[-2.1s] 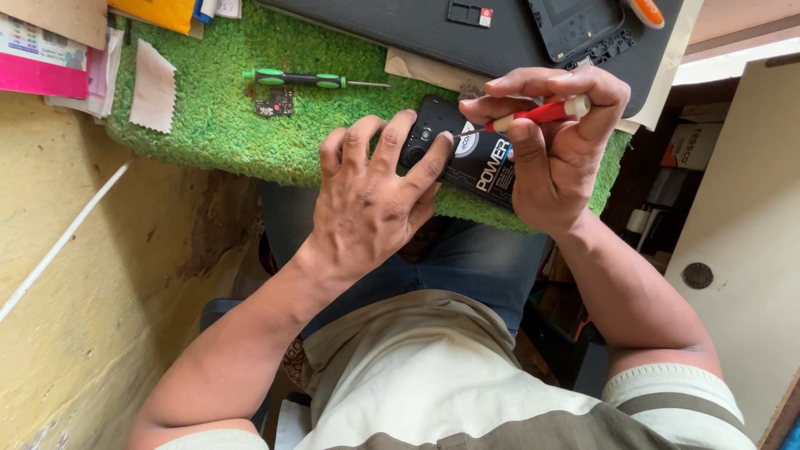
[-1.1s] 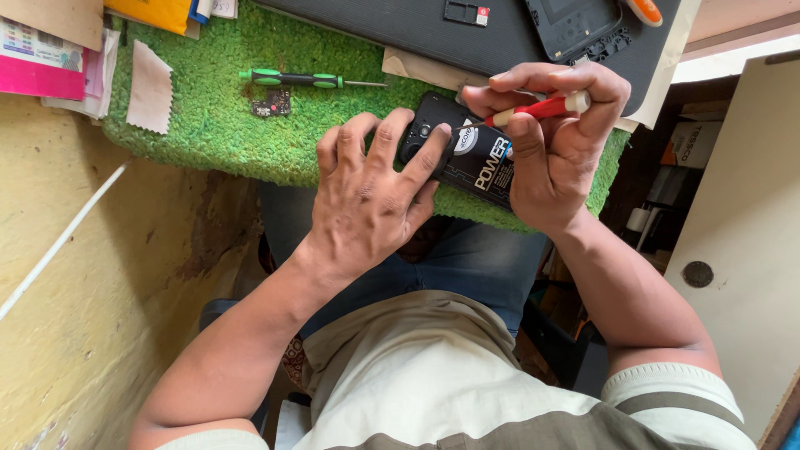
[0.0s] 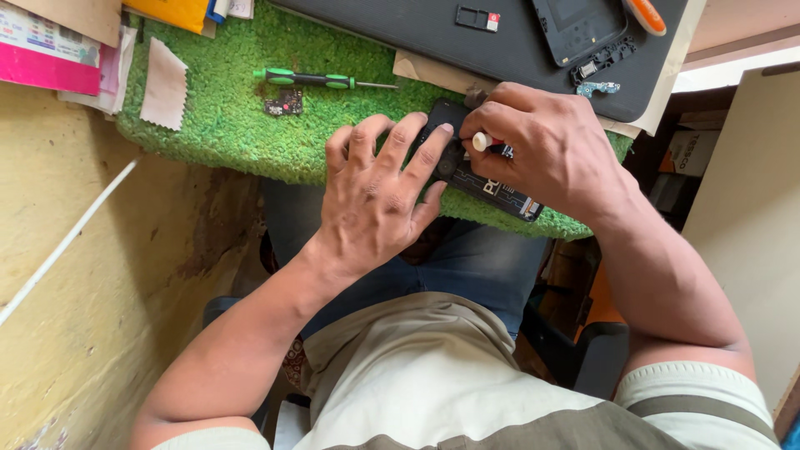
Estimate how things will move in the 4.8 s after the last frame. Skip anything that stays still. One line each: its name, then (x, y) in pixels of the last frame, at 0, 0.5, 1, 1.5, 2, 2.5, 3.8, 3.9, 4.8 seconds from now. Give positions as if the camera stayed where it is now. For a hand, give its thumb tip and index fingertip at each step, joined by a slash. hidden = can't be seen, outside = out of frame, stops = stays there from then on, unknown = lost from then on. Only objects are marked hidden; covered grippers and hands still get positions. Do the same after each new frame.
red screwdriver with white cap: (489, 145) (472, 138) (476, 135) (467, 134) (471, 136) (477, 134) (581, 101) (596, 94) (539, 105)
left hand: (438, 186)/(445, 126) (439, 183)/(444, 126) (440, 184)/(445, 126) (440, 185)/(445, 127) (440, 185)/(444, 127) (438, 186)/(444, 128) (434, 184)/(460, 143) stops
right hand: (474, 150)/(470, 131) (472, 141)/(478, 120) (474, 141)/(476, 122) (473, 140)/(483, 121) (469, 140)/(472, 118) (481, 141)/(485, 120) (570, 106)/(566, 60) (596, 95)/(623, 48) (542, 106)/(569, 79)

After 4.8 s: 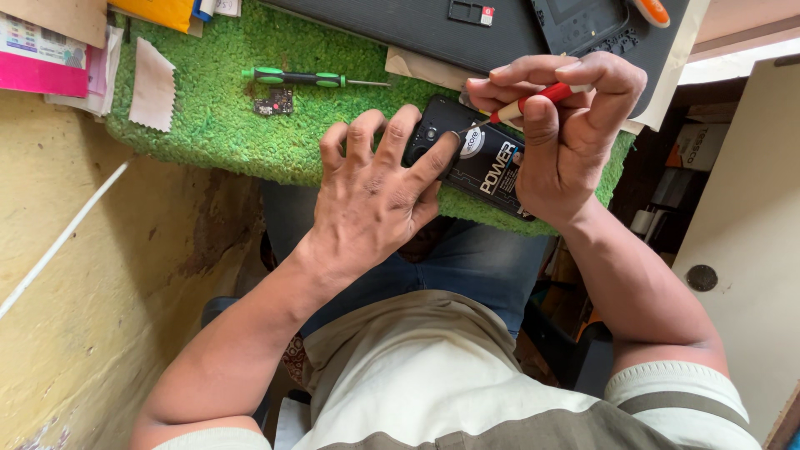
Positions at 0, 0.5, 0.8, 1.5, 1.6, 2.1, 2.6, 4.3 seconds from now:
red screwdriver with white cap: (535, 101) (514, 122) (493, 116) (486, 109) (495, 116) (486, 124) (486, 130) hidden
left hand: (428, 183)/(453, 135) (428, 181)/(452, 133) (436, 180)/(429, 121) (437, 180)/(421, 121) (439, 182)/(413, 116) (442, 184)/(410, 120) (443, 183)/(411, 120) (370, 151)/(375, 137)
right hand: (537, 102)/(566, 73) (493, 126)/(516, 96) (485, 114)/(484, 78) (471, 117)/(482, 82) (475, 111)/(489, 75) (467, 142)/(486, 101) (473, 126)/(501, 83) outside

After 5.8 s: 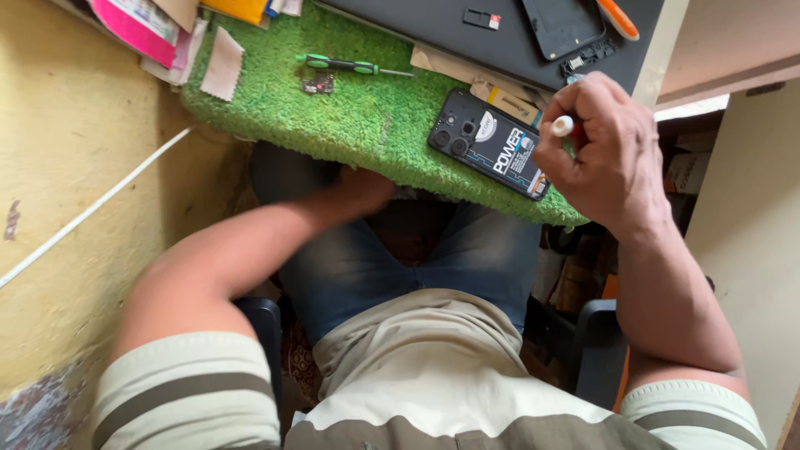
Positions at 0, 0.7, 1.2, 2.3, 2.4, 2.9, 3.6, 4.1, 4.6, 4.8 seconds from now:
black smartphone with exposed battery: (495, 144) (494, 145) (494, 145) (500, 151) (497, 152) (489, 155) (500, 152) (497, 153) (489, 152) (482, 158)
red screwdriver with white cap: (571, 130) (547, 130) (529, 127) (557, 134) (532, 140) (488, 143) (547, 93) (513, 104) (494, 106) hidden
left hand: (407, 150)/(407, 127) (525, 228)/(521, 212) (476, 170)/(456, 139) (453, 170)/(437, 118) (445, 168)/(440, 130) (440, 162)/(441, 134) stops
right hand: (554, 124)/(564, 126) (522, 119)/(536, 113) (502, 119)/(511, 109) (520, 119)/(530, 115) (500, 129)/(503, 118) (469, 134)/(457, 120) (536, 103)/(540, 37) (515, 102)/(533, 85) (492, 109)/(509, 91) (456, 128)/(470, 87)

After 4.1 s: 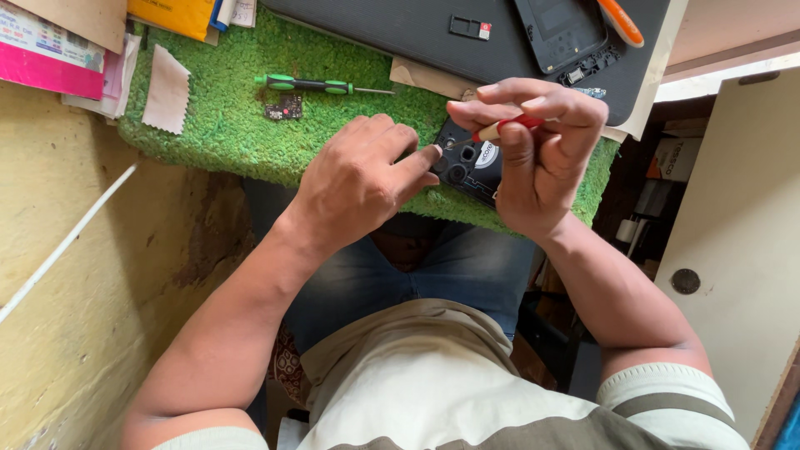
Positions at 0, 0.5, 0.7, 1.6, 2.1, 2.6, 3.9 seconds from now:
black smartphone with exposed battery: (492, 170) (485, 170) (477, 176) (477, 177) (479, 173) (479, 175) (496, 170)
red screwdriver with white cap: (512, 125) (492, 129) hidden hidden (469, 133) (460, 139) (680, 106)
left hand: (431, 182)/(432, 152) (433, 182)/(432, 153) (434, 183)/(432, 151) (433, 182)/(427, 150) (432, 182)/(426, 151) (433, 183)/(425, 152) (443, 193)/(437, 116)
right hand: (515, 122)/(536, 104) (489, 132)/(509, 113) (450, 154)/(467, 114) (455, 145)/(456, 123) (457, 144)/(461, 120) (452, 148)/(447, 126) (635, 114)/(664, 68)

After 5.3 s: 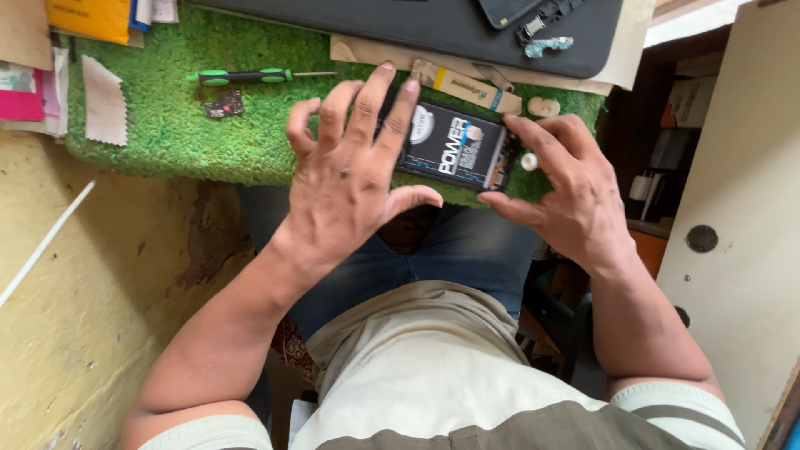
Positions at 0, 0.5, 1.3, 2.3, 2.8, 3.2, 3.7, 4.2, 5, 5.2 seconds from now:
black smartphone with exposed battery: (440, 143) (431, 146) (416, 140) stops
red screwdriver with white cap: (531, 161) (538, 161) (541, 185) (577, 164) (570, 163) (568, 158) (606, 88) (580, 69) (573, 95) (567, 114)
small blue circuit board: (549, 45) (549, 45) (549, 45) (549, 45) (549, 45) (549, 45) (549, 45) (549, 45) (546, 66) (547, 79)
left hand: (440, 206)/(406, 83) (410, 193)/(391, 95) (394, 186)/(372, 93) (398, 186)/(373, 94) (396, 186)/(372, 95) (397, 183)/(374, 93) (398, 181)/(374, 89) (399, 180)/(375, 90) (401, 180)/(378, 91) (426, 192)/(414, 118)
right hand: (486, 200)/(515, 114) (483, 198)/(516, 129) (496, 152)/(508, 144) (531, 129)/(540, 123) (523, 130)/(531, 124) (521, 127)/(531, 121) (543, 88)/(585, 48) (531, 79)/(565, 45) (554, 71)/(560, 65) (546, 83)/(556, 80)

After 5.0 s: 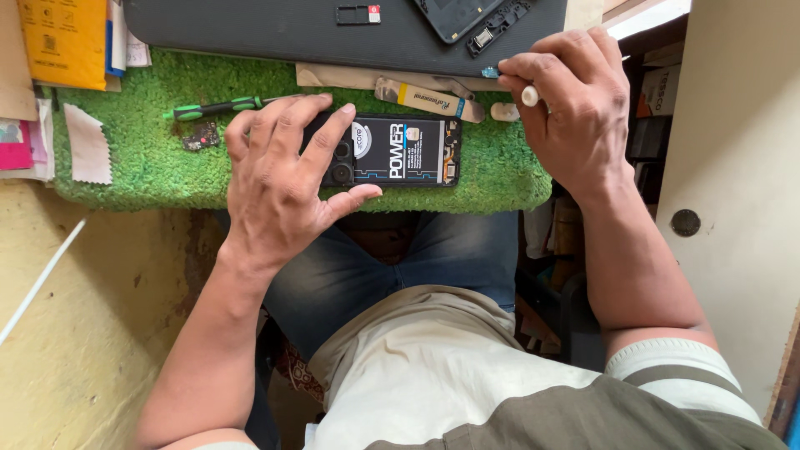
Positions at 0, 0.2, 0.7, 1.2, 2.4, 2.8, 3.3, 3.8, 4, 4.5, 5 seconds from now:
black smartphone with exposed battery: (389, 151) (389, 151) (381, 149) (380, 150) (381, 151) (380, 151) (379, 151) (366, 158) (363, 156) (404, 173) (434, 232)
red screwdriver with white cap: (531, 96) (529, 115) (513, 196) (500, 194) (480, 192) (493, 184) (486, 188) (472, 116) (459, 108) stops
small blue circuit board: (499, 72) (501, 84) (465, 144) (465, 140) (453, 139) (452, 142) (452, 141) (436, 136) (431, 130) (443, 130) (451, 171)
left hand: (379, 192)/(346, 110) (403, 201)/(382, 132) (431, 191)/(432, 157) (434, 183)/(431, 143) (428, 194)/(430, 133) (427, 196)/(430, 128) (428, 198)/(434, 130) (411, 196)/(409, 133) (413, 192)/(404, 132) (443, 196)/(418, 140) (431, 184)/(449, 183)
right hand: (510, 75)/(514, 69) (505, 87)/(513, 84) (461, 154)/(474, 152) (470, 153)/(470, 150) (454, 165)/(455, 152) (467, 166)/(467, 144) (472, 173)/(458, 148) (474, 130)/(473, 110) (468, 125)/(462, 111) (461, 153)/(453, 123) (476, 179)/(468, 161)

